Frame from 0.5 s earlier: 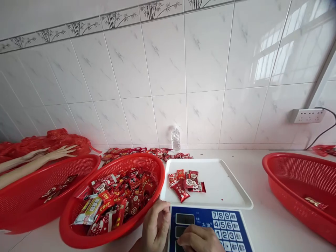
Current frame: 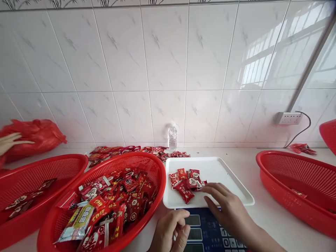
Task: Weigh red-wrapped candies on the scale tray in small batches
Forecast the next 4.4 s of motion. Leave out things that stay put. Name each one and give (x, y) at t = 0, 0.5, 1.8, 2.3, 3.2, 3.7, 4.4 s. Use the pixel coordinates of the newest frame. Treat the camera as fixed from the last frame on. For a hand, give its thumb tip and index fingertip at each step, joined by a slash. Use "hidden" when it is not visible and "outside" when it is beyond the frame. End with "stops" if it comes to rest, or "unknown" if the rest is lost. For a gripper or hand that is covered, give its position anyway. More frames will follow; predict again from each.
bunch of red-wrapped candies: (185, 183) (185, 183) (190, 178) (187, 176) (178, 177) (176, 180) (193, 163)
left hand: (187, 227)/(189, 215) (186, 229)/(188, 216) (185, 228)/(189, 218) (187, 227)/(191, 218) (187, 228)/(192, 220) (189, 231)/(195, 223) (189, 230)/(195, 225)
right hand: (209, 197)/(201, 192) (197, 189)/(190, 184) (190, 167)/(186, 161) (191, 184)/(187, 173) (174, 173)/(176, 166) (170, 187)/(172, 177) (185, 156)/(185, 155)

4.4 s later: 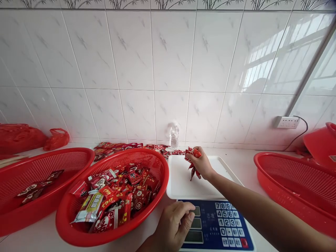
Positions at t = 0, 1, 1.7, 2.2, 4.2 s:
bunch of red-wrapped candies: (194, 160) (196, 162) (195, 162) (199, 172) (251, 187)
left hand: (191, 216)/(196, 212) (183, 203)/(185, 192) (181, 198)/(181, 185) (182, 199)/(177, 181) (187, 202)/(189, 193)
right hand: (187, 153)/(187, 152) (192, 148)/(190, 152) (189, 150)/(190, 154) (190, 158)/(192, 164) (250, 172)/(245, 175)

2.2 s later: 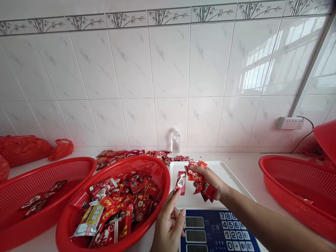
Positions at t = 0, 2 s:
bunch of red-wrapped candies: (201, 180) (257, 195)
left hand: (184, 209)/(179, 189) (189, 212)/(192, 203)
right hand: (191, 165)/(193, 171) (254, 178)/(250, 182)

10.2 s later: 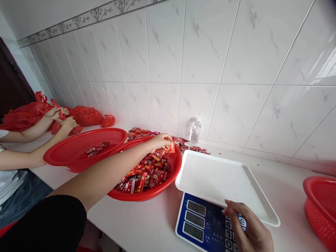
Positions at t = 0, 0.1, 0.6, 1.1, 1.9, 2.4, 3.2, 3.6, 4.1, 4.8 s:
bunch of red and orange candy packets: (167, 149) (176, 147) (205, 169) (205, 177) (203, 176) (199, 171) (216, 177) (212, 173) stops
left hand: (174, 145)/(173, 143) (181, 143)/(180, 141) (213, 156)/(209, 154) (212, 174)/(213, 164) (207, 164)/(214, 161) (233, 196)/(241, 176) (227, 194)/(220, 168) (207, 154)/(207, 147) (162, 169)/(165, 162) (166, 166)/(168, 163)

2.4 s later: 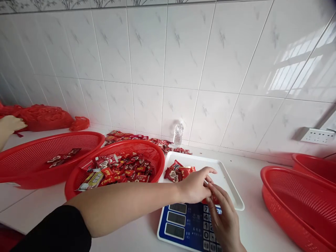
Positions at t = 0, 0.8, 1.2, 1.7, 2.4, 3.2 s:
bunch of red and orange candy packets: (180, 173) (195, 177) (192, 174) stops
left hand: (210, 192)/(216, 173) (205, 192)/(200, 168) (188, 156)/(188, 150) (145, 176)/(148, 168) (149, 171)/(151, 168) (184, 165)/(188, 160)
right hand: (209, 199)/(209, 185) (212, 197)/(209, 190) (212, 198)/(209, 191) (210, 201)/(208, 196) (210, 201)/(207, 197) (211, 198)/(206, 194)

